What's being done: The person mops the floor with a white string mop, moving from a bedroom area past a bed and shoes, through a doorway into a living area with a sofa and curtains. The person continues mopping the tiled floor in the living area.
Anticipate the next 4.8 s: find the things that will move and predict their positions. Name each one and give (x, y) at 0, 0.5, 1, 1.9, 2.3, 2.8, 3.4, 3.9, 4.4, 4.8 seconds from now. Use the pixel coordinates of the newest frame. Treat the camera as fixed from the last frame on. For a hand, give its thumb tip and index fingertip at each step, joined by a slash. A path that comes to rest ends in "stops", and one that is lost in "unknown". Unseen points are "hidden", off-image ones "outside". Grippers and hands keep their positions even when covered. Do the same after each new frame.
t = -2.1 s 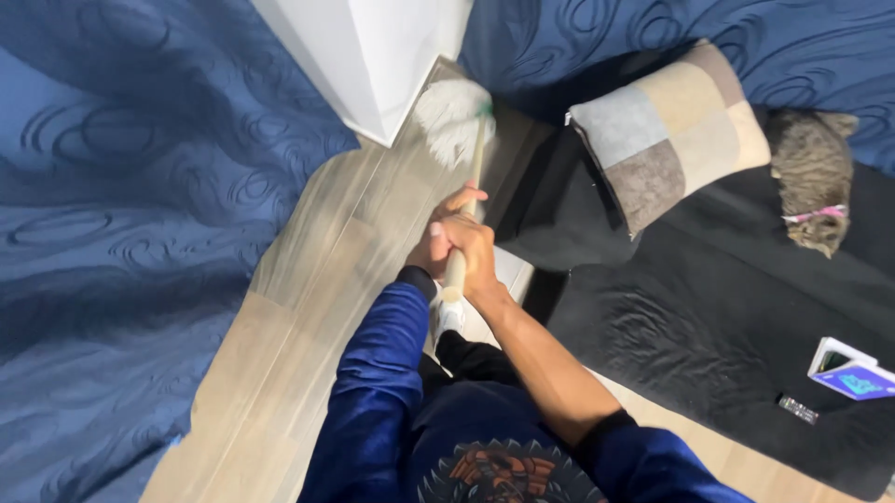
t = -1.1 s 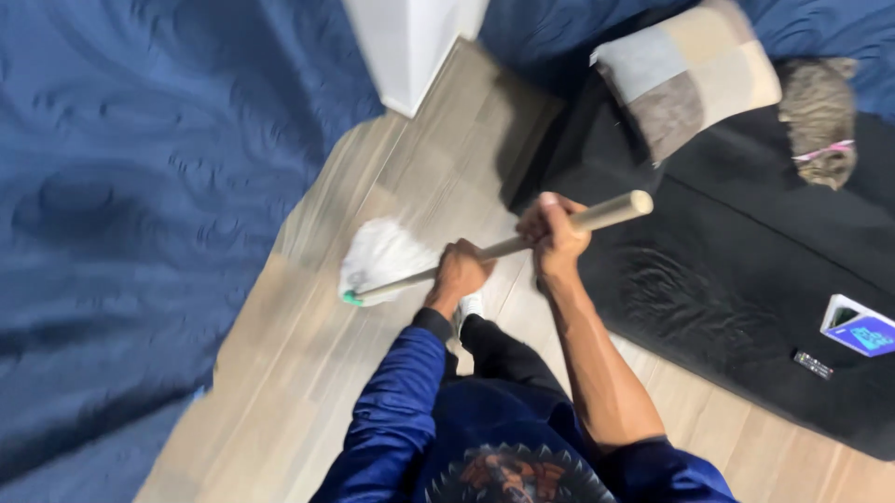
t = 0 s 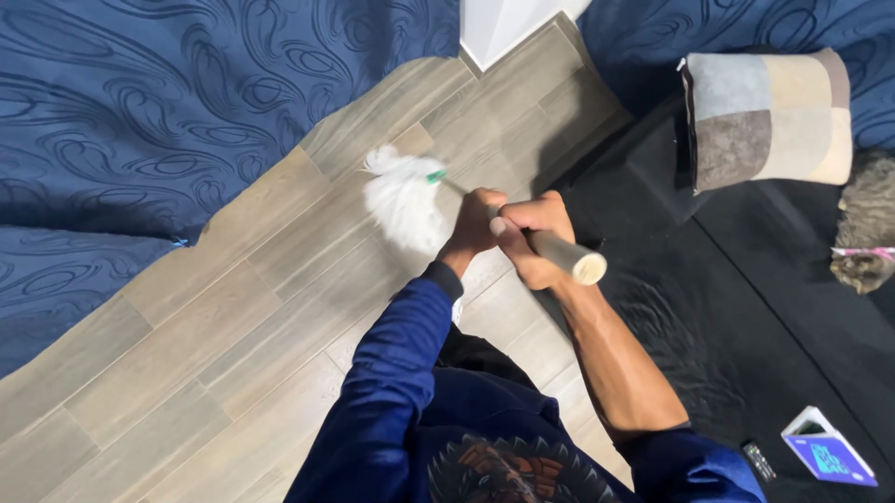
white string mop with wooden handle: (456, 189) (477, 231) (358, 304) (254, 410) (339, 353) (421, 347) (279, 429) outside outside (185, 472)
left hand: (512, 209)/(495, 219) (548, 234)/(543, 248) (463, 300)/(459, 292) (340, 357)/(344, 356) (425, 321)/(426, 327) (450, 347)/(447, 352) (402, 400)/(389, 386) (218, 450)/(219, 445) (245, 438)/(239, 432) (323, 405)/(307, 405)
right hand: (490, 221)/(523, 254) (603, 220)/(582, 270) (512, 296)/(502, 323) (325, 372)/(329, 383) (376, 390)/(407, 418) (391, 403)/(399, 434) (382, 480)/(395, 493) outside outside outside

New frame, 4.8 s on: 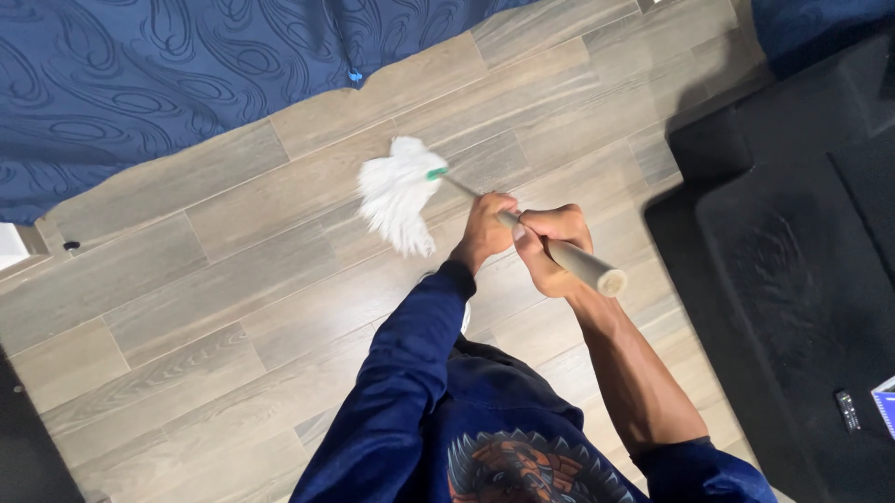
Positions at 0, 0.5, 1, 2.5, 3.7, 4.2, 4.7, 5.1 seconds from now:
white string mop with wooden handle: (461, 187) (496, 212) (389, 233) (217, 351) (375, 312) (237, 384) (114, 453) (117, 486)
left hand: (528, 210)/(519, 202) (558, 247)/(555, 229) (497, 256)/(484, 244) (324, 327)/(311, 313) (465, 297)/(458, 309) (355, 373)/(345, 381) (258, 399)/(241, 395) (249, 414)/(236, 408)
right hand: (515, 225)/(547, 259) (592, 216)/(572, 258) (560, 238)/(546, 275) (272, 332)/(290, 347) (464, 273)/(462, 275) (381, 391)/(386, 410) (172, 476)/(183, 472) outside

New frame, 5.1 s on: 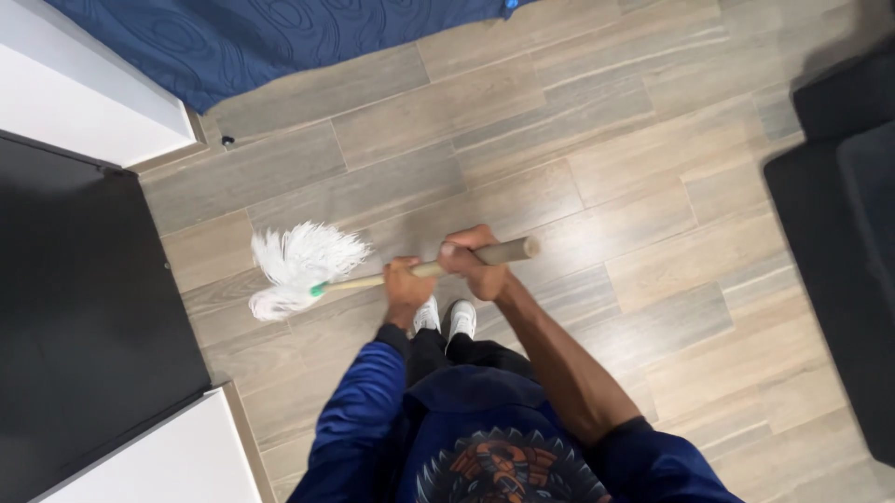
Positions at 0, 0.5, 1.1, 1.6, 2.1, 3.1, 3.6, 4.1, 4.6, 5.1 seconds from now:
white string mop with wooden handle: (361, 282) (486, 222) (471, 249) (287, 266) (223, 261) (52, 181) (7, 207) (44, 335) (74, 440) (196, 414)
left hand: (433, 269)/(420, 262) (522, 228)/(522, 242) (537, 258)/(519, 261) (395, 282)/(389, 263) (346, 285)/(340, 272) (206, 217)/(196, 209) (155, 221)/(158, 215) (196, 281)/(180, 271) (192, 354)/(202, 347) (299, 359)/(305, 360)
right hand: (438, 248)/(457, 276) (517, 250)/(547, 285) (541, 209)/(535, 245) (342, 279)/(360, 313) (307, 301)/(321, 323) (111, 205)/(132, 229) outside/(31, 239) outside/(41, 341) (10, 420)/(70, 418) (219, 418)/(262, 425)

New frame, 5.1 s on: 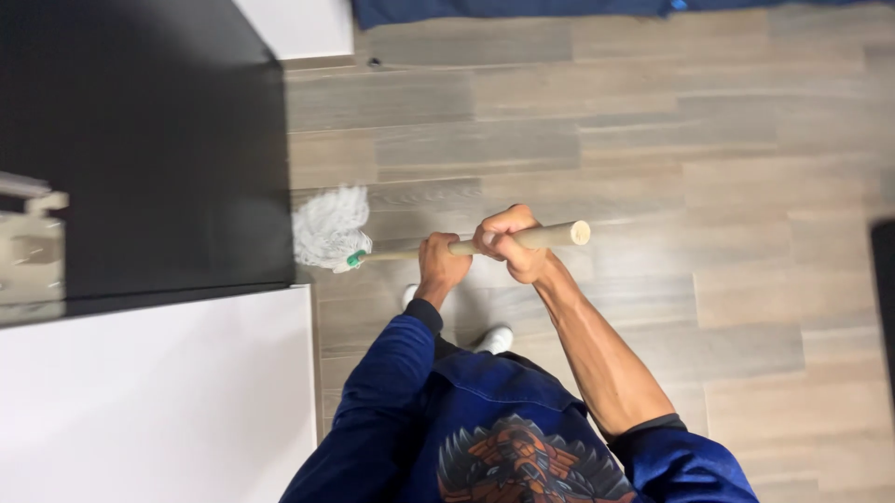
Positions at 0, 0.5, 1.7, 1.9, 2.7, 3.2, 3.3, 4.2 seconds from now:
white string mop with wooden handle: (394, 256) (559, 249) outside outside outside outside outside outside
left hand: (460, 250)/(464, 253) (588, 267)/(586, 276) (849, 265)/(826, 255) (851, 256)/(841, 250) outside outside outside outside
right hand: (479, 236)/(505, 257) (657, 272)/(678, 302) outside outside outside outside outside outside

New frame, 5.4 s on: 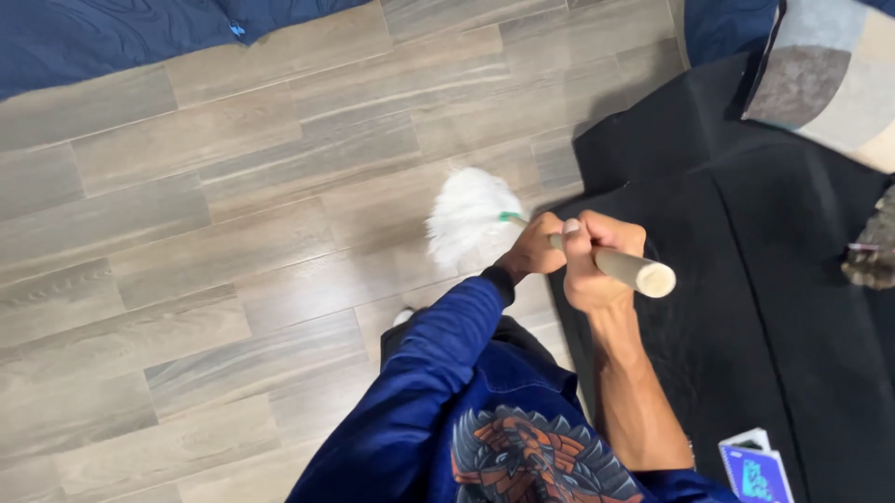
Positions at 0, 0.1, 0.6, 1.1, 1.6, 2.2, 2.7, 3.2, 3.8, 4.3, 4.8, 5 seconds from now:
white string mop with wooden handle: (520, 222) (516, 231) (408, 297) (287, 347) (396, 361) (538, 387) (449, 420) (290, 407) (249, 441) (383, 460) (422, 488) outside
left hand: (574, 246)/(568, 248) (587, 258)/(581, 242) (503, 321)/(497, 304) (370, 339)/(367, 332) (478, 339)/(466, 350) (558, 389)/(564, 386) (538, 410)/(510, 413) (391, 406)/(385, 396) (355, 408)/(350, 398) (432, 450)/(443, 425) outside/(470, 458) (458, 494)/(441, 485)
right hand: (575, 219)/(586, 268) (584, 224)/(584, 270) (564, 314)/(560, 327) (369, 340)/(372, 359) (488, 417)/(500, 444) (547, 452)/(554, 491) (558, 469)/outside (412, 458)/(403, 455) (317, 499)/(314, 497) outside outside outside

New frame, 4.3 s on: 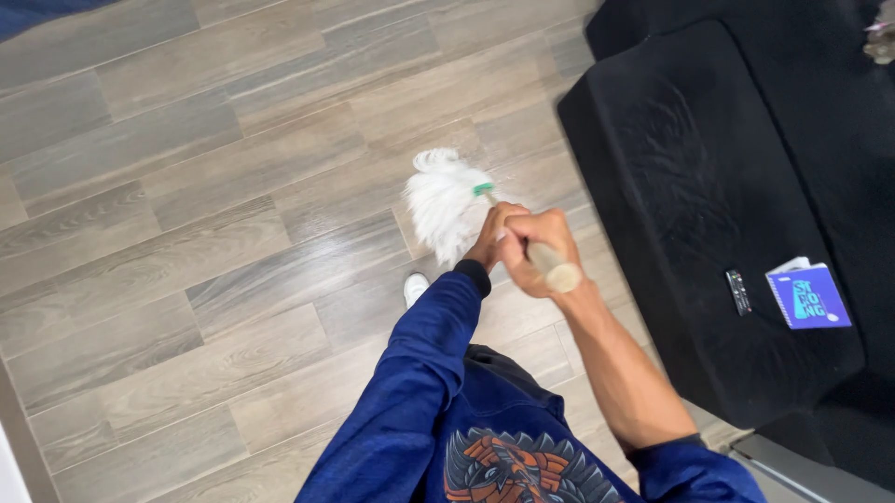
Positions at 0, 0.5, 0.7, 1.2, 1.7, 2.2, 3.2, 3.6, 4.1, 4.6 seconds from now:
white string mop with wooden handle: (492, 200) (528, 236) (487, 253) (334, 300) (186, 327) (65, 315) outside outside outside outside
left hand: (524, 228)/(528, 211) (554, 280)/(556, 246) (553, 267)/(534, 265) (432, 304)/(426, 305) (301, 319)/(300, 317) (204, 303)/(207, 303) (41, 342)/(52, 338) outside (40, 397)/(48, 399) (152, 372)/(149, 374)
right hand: (504, 231)/(518, 256) (541, 252)/(544, 283) (564, 241)/(570, 282) (445, 317)/(457, 339) (254, 355)/(283, 373) (112, 314)/(146, 337) outside outside outside outside

